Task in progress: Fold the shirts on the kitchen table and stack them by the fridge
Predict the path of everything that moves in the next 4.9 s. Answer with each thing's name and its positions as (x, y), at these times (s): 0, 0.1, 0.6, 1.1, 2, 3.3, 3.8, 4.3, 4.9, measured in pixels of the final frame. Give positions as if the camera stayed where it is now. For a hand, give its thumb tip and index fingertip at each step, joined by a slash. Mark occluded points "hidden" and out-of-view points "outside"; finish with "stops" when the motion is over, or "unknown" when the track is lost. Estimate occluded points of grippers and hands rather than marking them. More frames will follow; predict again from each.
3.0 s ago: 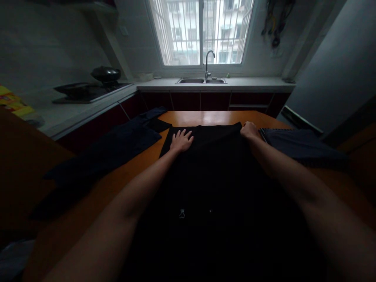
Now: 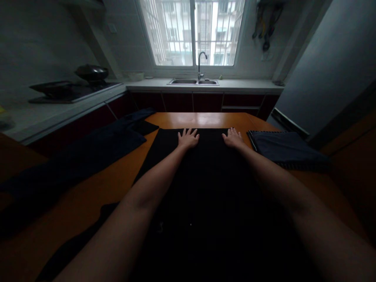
black polo shirt: (194, 201) (194, 201) (196, 200) (197, 196) (192, 212) (195, 214) (197, 196) (197, 201) (197, 203)
right hand: (223, 134)/(230, 129) (219, 135)/(226, 130) (213, 138)/(218, 133) (217, 147)/(218, 140) (304, 243)/(297, 220) (227, 192)/(228, 175) (228, 181)/(234, 169) (256, 172)/(252, 167) (252, 169)/(260, 178)

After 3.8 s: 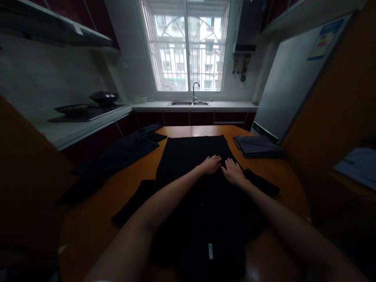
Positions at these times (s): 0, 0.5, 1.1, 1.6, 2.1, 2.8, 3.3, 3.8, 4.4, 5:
right hand: (221, 168)/(224, 161) (239, 161)/(236, 159) (236, 157)/(240, 162) (237, 161)/(241, 163) (241, 164)/(242, 163) (237, 162)/(235, 163) (235, 160)/(236, 163) (240, 159)/(239, 160) (245, 166)/(247, 170) (241, 166)/(241, 166)

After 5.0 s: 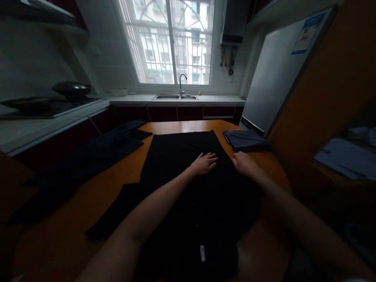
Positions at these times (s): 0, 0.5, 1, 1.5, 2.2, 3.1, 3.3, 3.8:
left hand: (217, 163)/(219, 159) (198, 153)/(195, 149) (198, 154)/(195, 149) (196, 154)/(192, 147) (196, 154)/(191, 148) (196, 153)/(192, 148) (201, 153)/(198, 148) (187, 280)/(203, 236)
right hand: (232, 160)/(231, 160) (208, 143)/(212, 139) (207, 135)/(211, 131) (194, 142)/(194, 137) (208, 152)/(209, 144) (245, 185)/(238, 180) (246, 212)/(237, 201) (252, 219)/(251, 225)

